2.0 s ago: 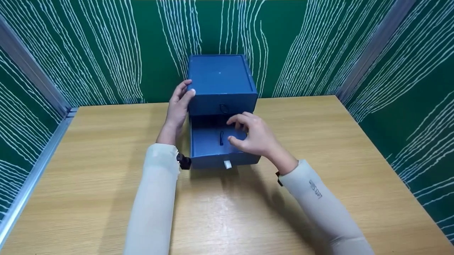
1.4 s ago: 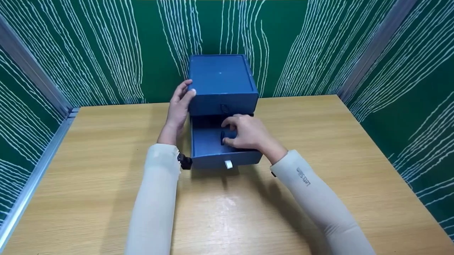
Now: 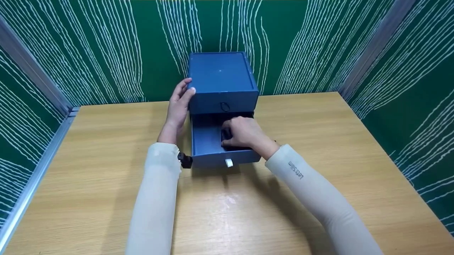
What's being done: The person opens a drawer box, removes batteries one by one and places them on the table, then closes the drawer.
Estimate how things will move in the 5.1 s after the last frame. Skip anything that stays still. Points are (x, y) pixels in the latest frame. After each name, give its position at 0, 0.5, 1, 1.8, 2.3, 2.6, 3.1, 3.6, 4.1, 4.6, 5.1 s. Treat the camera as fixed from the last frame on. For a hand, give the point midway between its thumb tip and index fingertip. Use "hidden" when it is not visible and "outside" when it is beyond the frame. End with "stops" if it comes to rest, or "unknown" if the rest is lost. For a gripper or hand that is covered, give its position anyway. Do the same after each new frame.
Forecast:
dark blue battery: (223, 137) (223, 136) (223, 137) (231, 135) (237, 132) (241, 131) (245, 129) (249, 129) (249, 130) (252, 129) (255, 129)
right hand: (232, 136) (232, 136) (232, 137) (240, 135) (245, 133) (249, 131) (253, 129) (256, 130) (257, 131) (259, 130) (262, 129)

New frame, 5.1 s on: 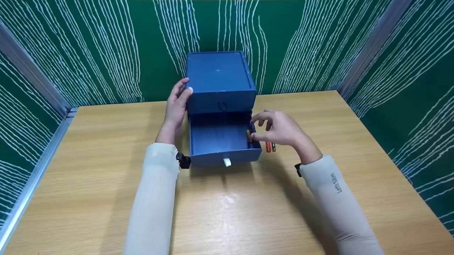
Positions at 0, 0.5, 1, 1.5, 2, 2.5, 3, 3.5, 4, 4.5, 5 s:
dark blue battery: (253, 128) (257, 128) (262, 130) (262, 132) (262, 135) (263, 138) (262, 140) stops
right hand: (260, 128) (265, 128) (269, 130) (270, 132) (270, 135) (271, 138) (270, 140) stops

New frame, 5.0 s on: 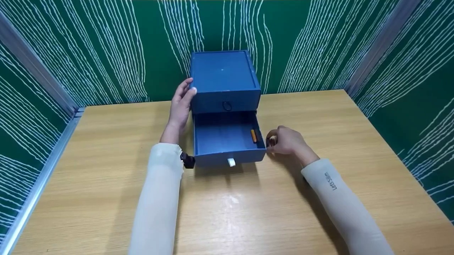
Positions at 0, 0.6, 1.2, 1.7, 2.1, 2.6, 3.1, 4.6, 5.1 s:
right hand: (275, 143) (276, 143) (279, 138) (279, 129) (276, 123) (269, 121) (263, 127) (261, 133) (264, 133)

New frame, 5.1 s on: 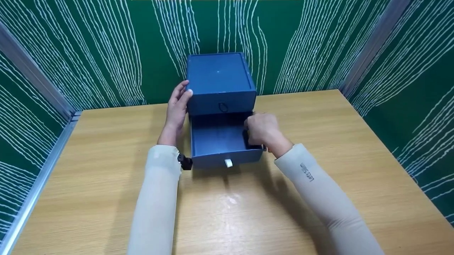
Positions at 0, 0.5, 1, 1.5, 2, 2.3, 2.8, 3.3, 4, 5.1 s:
yellow-orange battery: hidden hidden hidden hidden hidden (245, 136) (245, 135) (247, 132) (252, 128) (260, 128)
right hand: (260, 133) (260, 133) (259, 135) (260, 136) (257, 136) (254, 136) (252, 135) (254, 134) (259, 128) (267, 127)

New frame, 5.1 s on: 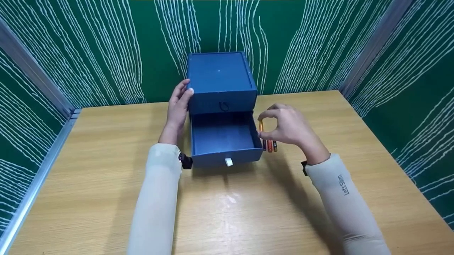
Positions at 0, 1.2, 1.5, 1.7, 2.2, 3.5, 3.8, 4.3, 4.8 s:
yellow-orange battery: (261, 127) (272, 132) (277, 136) (279, 138) (280, 140) (280, 145) stops
right hand: (268, 126) (279, 132) (284, 135) (286, 137) (287, 140) (287, 145) (287, 146) (287, 145) (286, 139)

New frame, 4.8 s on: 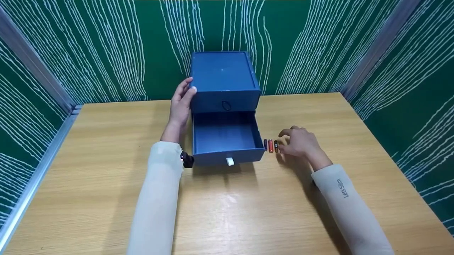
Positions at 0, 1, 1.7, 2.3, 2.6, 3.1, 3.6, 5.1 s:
right hand: (287, 140) (289, 137) (288, 135) (286, 133) (285, 132) (285, 131) (281, 135) (266, 146)

